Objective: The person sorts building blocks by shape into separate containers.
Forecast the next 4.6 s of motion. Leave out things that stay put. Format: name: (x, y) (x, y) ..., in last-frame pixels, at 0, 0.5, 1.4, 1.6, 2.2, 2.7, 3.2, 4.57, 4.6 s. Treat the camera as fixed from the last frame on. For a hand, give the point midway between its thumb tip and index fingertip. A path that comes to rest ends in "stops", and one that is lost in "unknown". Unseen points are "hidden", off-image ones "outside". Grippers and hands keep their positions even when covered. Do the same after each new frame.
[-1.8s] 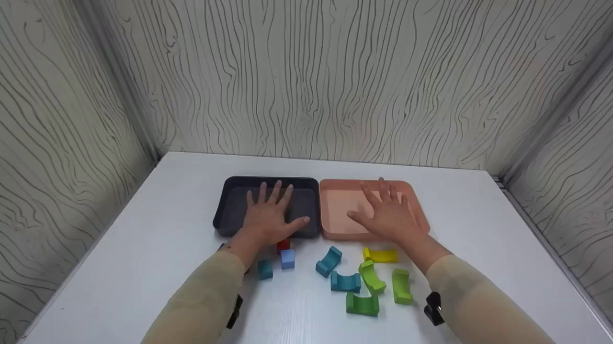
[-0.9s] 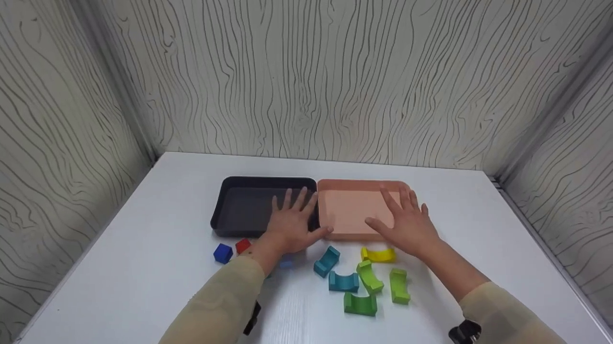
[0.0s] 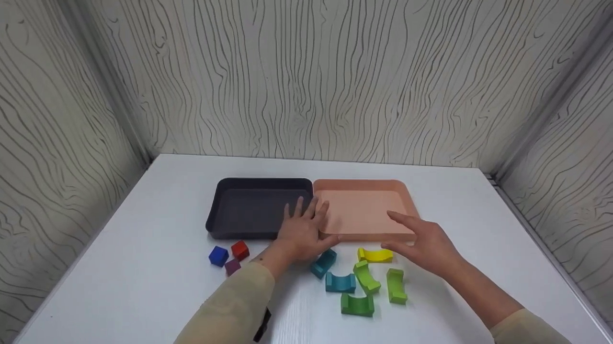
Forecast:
yellow arch block: (375, 256) (375, 256) (375, 256) (375, 256) (375, 256) (375, 256) (377, 255) (384, 212) (384, 211)
right hand: (391, 237) (398, 252) (404, 263) (401, 264) (396, 264) (394, 263) (395, 263) (404, 223) (404, 222)

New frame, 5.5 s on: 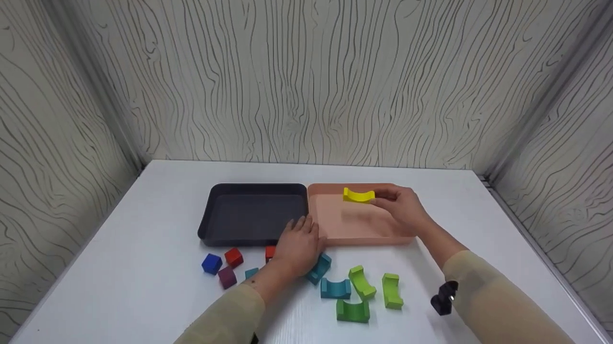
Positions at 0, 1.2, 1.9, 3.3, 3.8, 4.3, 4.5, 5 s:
yellow arch block: (359, 197) (334, 196) (324, 198) stops
right hand: (377, 204) (353, 201) (343, 202) (360, 196) (378, 206) (393, 239) (397, 255) (401, 282)

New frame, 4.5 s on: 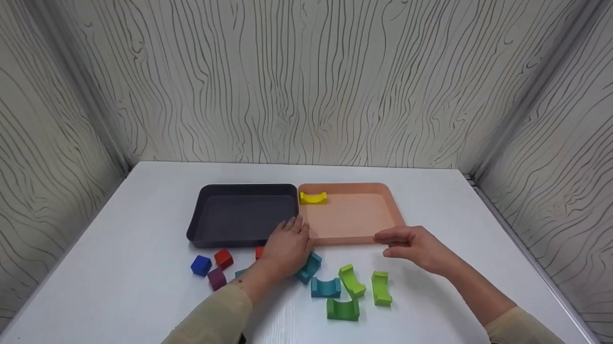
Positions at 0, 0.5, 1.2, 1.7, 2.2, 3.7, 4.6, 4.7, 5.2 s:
light green arch block: (381, 289) (381, 289) (381, 289) (381, 289) (384, 290) (385, 280) (373, 208) (370, 203) (356, 195)
right hand: (386, 252) (390, 280) (389, 285) (385, 286) (390, 287) (397, 282) (387, 214) (384, 209) (370, 201)

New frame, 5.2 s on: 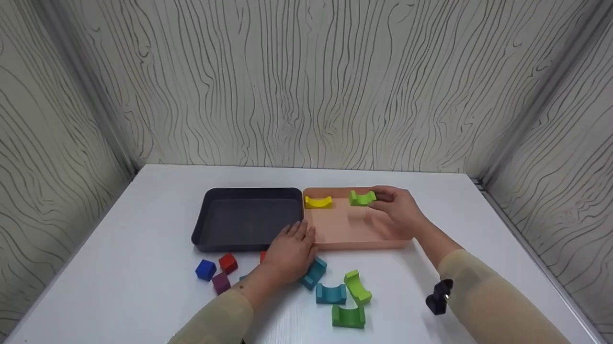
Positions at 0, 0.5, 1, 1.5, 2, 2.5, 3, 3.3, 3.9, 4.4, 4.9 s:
light green arch block: (362, 200) (358, 202) (358, 202) (354, 204) (349, 203) (345, 202) stops
right hand: (376, 205) (371, 207) (370, 207) (367, 208) (363, 208) (356, 206) (354, 207) (354, 207) (365, 202) (372, 208) (374, 236)

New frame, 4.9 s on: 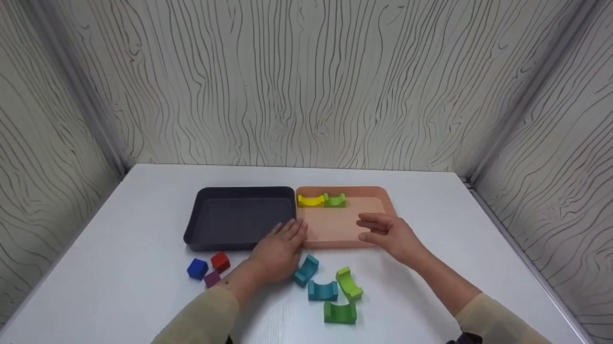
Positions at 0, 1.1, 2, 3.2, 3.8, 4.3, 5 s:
light green arch block: (349, 285) (348, 285) (349, 276) stops
right hand: (366, 233) (363, 288) (364, 283) (366, 284) stops

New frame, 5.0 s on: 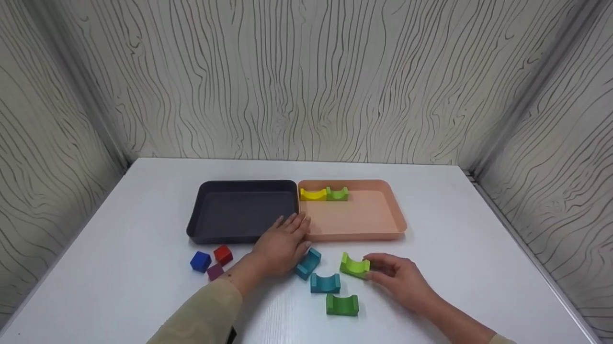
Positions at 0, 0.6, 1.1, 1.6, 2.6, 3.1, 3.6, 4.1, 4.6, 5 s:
light green arch block: (355, 268) (369, 228) (367, 210) (366, 200) (368, 187) (365, 187) (362, 188) (358, 192) stops
right hand: (370, 273) (385, 237) (384, 218) (382, 208) (384, 193) (380, 191) (377, 193) (374, 192) stops

